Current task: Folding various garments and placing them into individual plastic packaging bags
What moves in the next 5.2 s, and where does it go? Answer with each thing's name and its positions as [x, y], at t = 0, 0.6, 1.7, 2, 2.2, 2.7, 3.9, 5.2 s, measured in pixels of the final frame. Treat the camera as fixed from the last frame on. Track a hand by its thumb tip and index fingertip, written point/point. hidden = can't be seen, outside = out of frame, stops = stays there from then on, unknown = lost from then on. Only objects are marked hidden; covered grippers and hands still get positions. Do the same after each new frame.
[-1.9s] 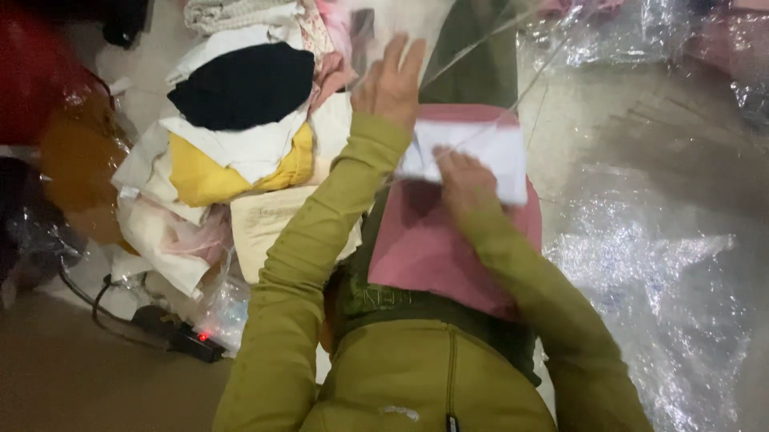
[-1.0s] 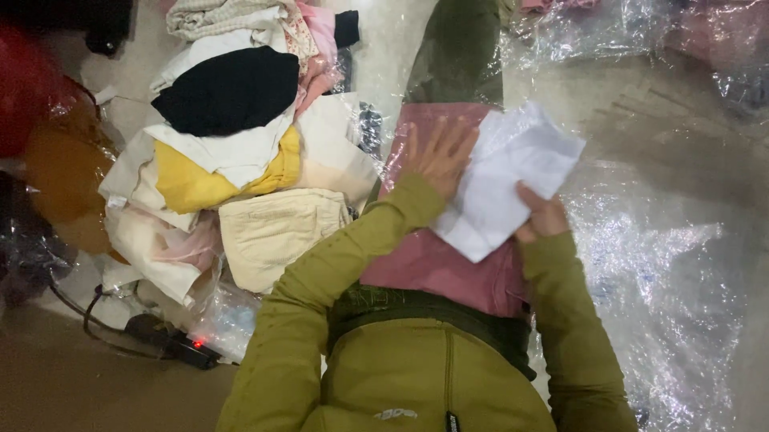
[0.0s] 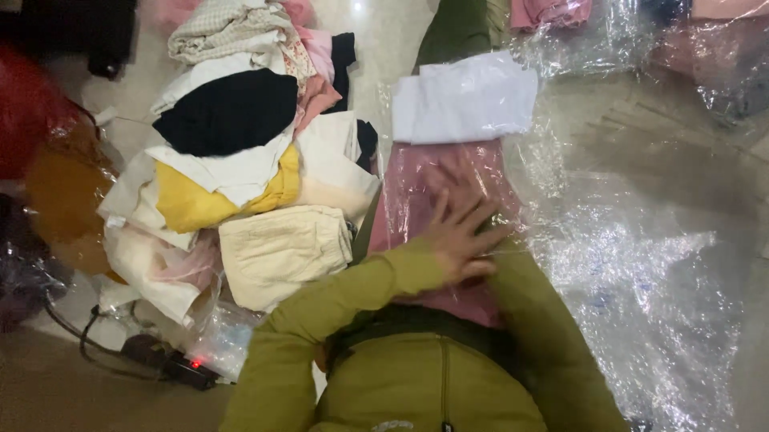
bluish-white folded garment: [464, 100] [464, 100] [481, 127] [472, 161] [463, 186] [472, 192] [464, 190] [490, 219]
clear plastic bag: [459, 156] [457, 178] [471, 172] [463, 191] [459, 205] [465, 209] [461, 203] [480, 230]
left hand: [499, 259]/[510, 221] [364, 210]/[406, 182] [383, 197]/[393, 192] [379, 207]/[383, 202] [385, 211]/[385, 222] [482, 187]/[481, 152] [439, 160]/[450, 137] [490, 199]/[482, 185]
right hand: [478, 158]/[467, 162] [559, 169]/[549, 153] [570, 226]/[568, 213] [560, 238]/[554, 249] [560, 241]/[559, 273] [548, 245]/[546, 263] [498, 161]/[512, 127] [513, 219]/[523, 138]

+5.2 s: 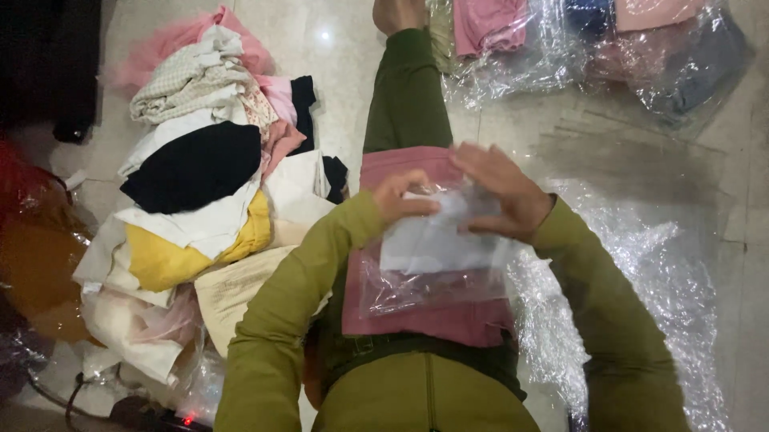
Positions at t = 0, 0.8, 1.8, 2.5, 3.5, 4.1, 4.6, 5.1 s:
bluish-white folded garment: [442, 234] outside hidden hidden [626, 4] stops
black folded garment: [192, 166] [192, 166] [192, 166] [210, 156] [421, 197] [414, 207] [415, 203] [380, 201]
clear plastic bag: [439, 246] outside hidden hidden [626, 15] stops
clear plastic bag: hidden hidden hidden hidden hidden [602, 235] [580, 221] [451, 194]
left hand: [436, 215]/[428, 204] [399, 172]/[401, 165] [273, 157]/[275, 160] [184, 173]/[116, 174] [429, 282]/[438, 247] [434, 285]/[434, 254] [428, 226]/[429, 212] [450, 247]/[470, 235]
right hand: [462, 231]/[455, 157] outside [409, 204]/[400, 200] [403, 206]/[393, 200] [577, 229]/[589, 229] [603, 240]/[601, 233] [648, 215]/[642, 217] [454, 202]/[438, 191]

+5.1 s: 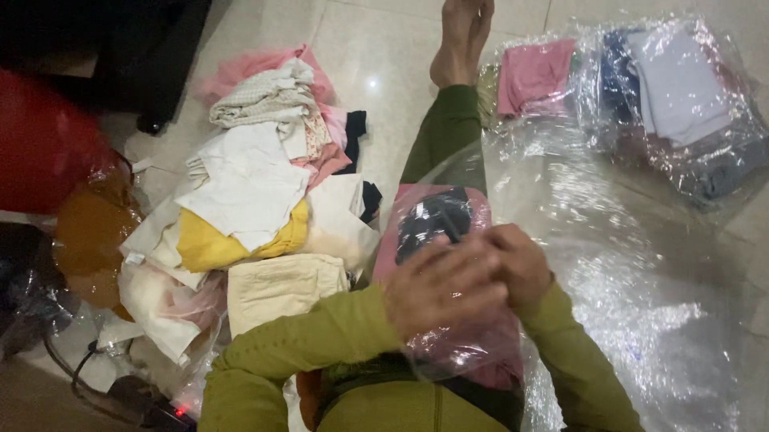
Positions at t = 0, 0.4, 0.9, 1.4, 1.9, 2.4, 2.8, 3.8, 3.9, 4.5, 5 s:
black folded garment: [433, 226] [433, 226] [433, 226] [421, 237] [564, 281] [568, 302] [479, 330] [462, 166] [462, 168] stops
clear plastic bag: [481, 240] [444, 207] [408, 161] [423, 177] [450, 211] [464, 195] [453, 191] [467, 212] [461, 219] [464, 239] [462, 251]
left hand: [473, 290]/[494, 282] [370, 201]/[372, 196] [334, 162]/[332, 151] [364, 174]/[365, 167] [448, 230]/[451, 202] [424, 291]/[469, 234] [452, 240]/[460, 213] [468, 305]/[488, 283] [465, 304]/[482, 284] [403, 243]/[394, 231] [379, 246]/[392, 233]
right hand: [482, 247]/[468, 235] [483, 256]/[478, 243] [454, 275]/[466, 239] [420, 229]/[439, 207] [573, 301]/[583, 280] [593, 317]/[587, 298] [489, 316]/[486, 301] [478, 166]/[470, 167] [472, 192]/[465, 179] [567, 232]/[561, 222] [559, 250]/[551, 230]

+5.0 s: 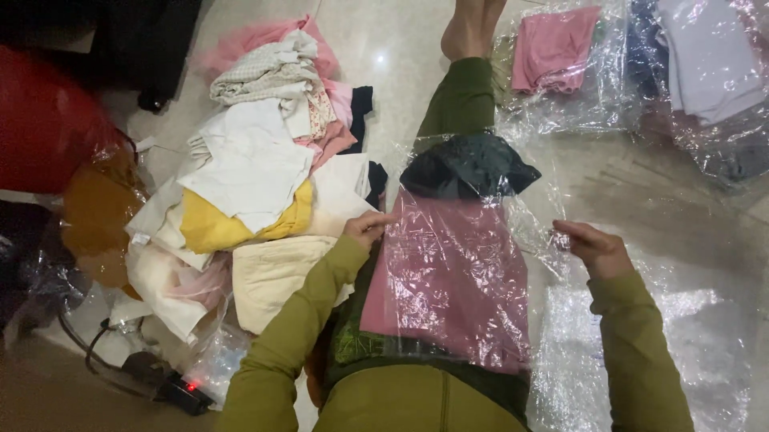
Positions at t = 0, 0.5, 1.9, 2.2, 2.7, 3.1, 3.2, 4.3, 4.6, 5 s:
black folded garment: [469, 167] [465, 174] [466, 195] [464, 199] [460, 214] [477, 206] [476, 208] [561, 16] [521, 92] [521, 92]
clear plastic bag: [466, 240] [458, 252] [460, 216] [452, 218] [456, 234] [472, 226] [471, 229] [563, 23] [522, 97] [522, 97]
left hand: [382, 232]/[395, 219] [380, 260]/[402, 238] [473, 207]/[483, 181] [459, 185]/[451, 160] [447, 175]/[433, 162] [424, 177]/[412, 168] [422, 180]/[406, 166] [423, 291]/[423, 245] [417, 282]/[418, 248] [304, 210]/[299, 199]
right hand: [565, 242]/[558, 221] [545, 251]/[538, 242] [462, 185]/[474, 163] [474, 177]/[490, 158] [499, 184]/[500, 179] [492, 188]/[507, 180] [501, 184]/[509, 175] [555, 48]/[554, 32] [447, 191]/[445, 171] [434, 236]/[425, 227]

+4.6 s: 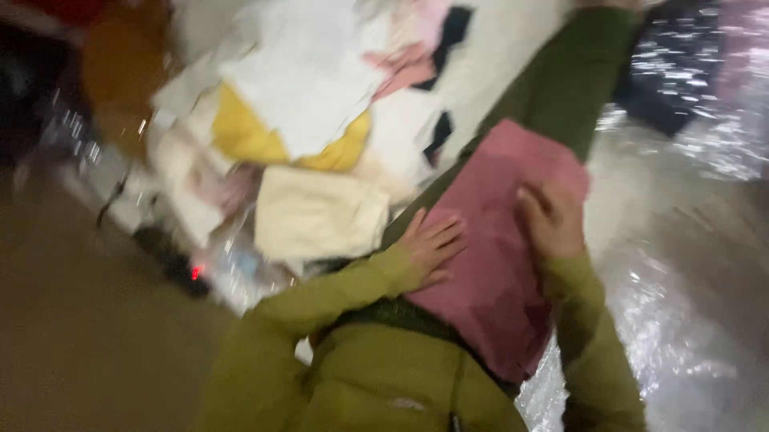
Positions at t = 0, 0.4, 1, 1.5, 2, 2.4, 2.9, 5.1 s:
small white garment: [300, 72] [300, 72] [323, 92] [330, 75] [581, 206] [537, 260] [549, 257] [533, 287]
left hand: [450, 279]/[463, 244] [353, 167]/[350, 152] [289, 84]/[274, 63] [331, 79]/[299, 44] [538, 198]/[561, 177] [464, 294]/[502, 281] [553, 254]/[567, 229] [461, 268]/[511, 274]
right hand: [519, 196]/[525, 171] [483, 236]/[477, 222] [476, 240]/[468, 228] [481, 240]/[478, 219] [639, 240]/[649, 217] [559, 315]/[542, 303] [533, 283]/[541, 256] [488, 322]/[481, 300]

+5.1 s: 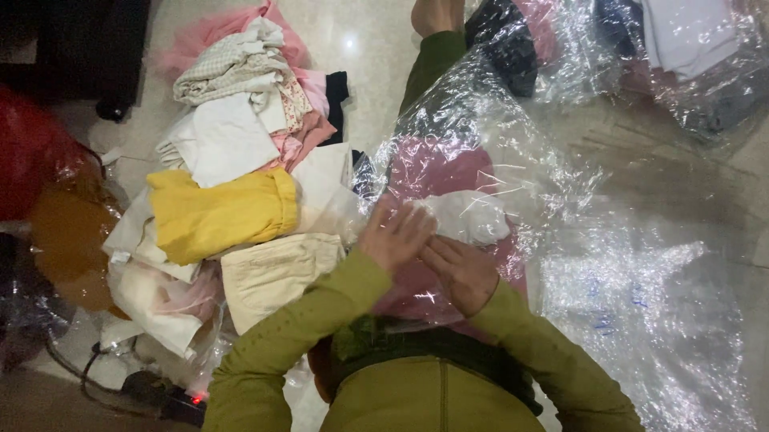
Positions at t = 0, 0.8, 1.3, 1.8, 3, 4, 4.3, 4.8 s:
small white garment: [463, 218] [458, 195] [483, 245] [464, 173] [423, 107] [435, 164] [444, 161] [444, 173]
clear plastic bag: [469, 192] [454, 134] [448, 152] [475, 151] [449, 181] [441, 202] [441, 197] [439, 206]
left hand: [399, 234]/[438, 216] [398, 137]/[388, 99] [455, 170]/[460, 146] [508, 227]/[511, 198] [390, 245]/[405, 223] [373, 200]/[360, 182] [455, 163]/[454, 129] [444, 181]/[455, 152]
right hand: [434, 265]/[420, 249] [453, 213]/[424, 183] [498, 230]/[480, 223] [479, 180]/[477, 175] [527, 166]/[524, 159] [537, 244]/[534, 265] [530, 240]/[526, 266] [420, 175]/[427, 140]

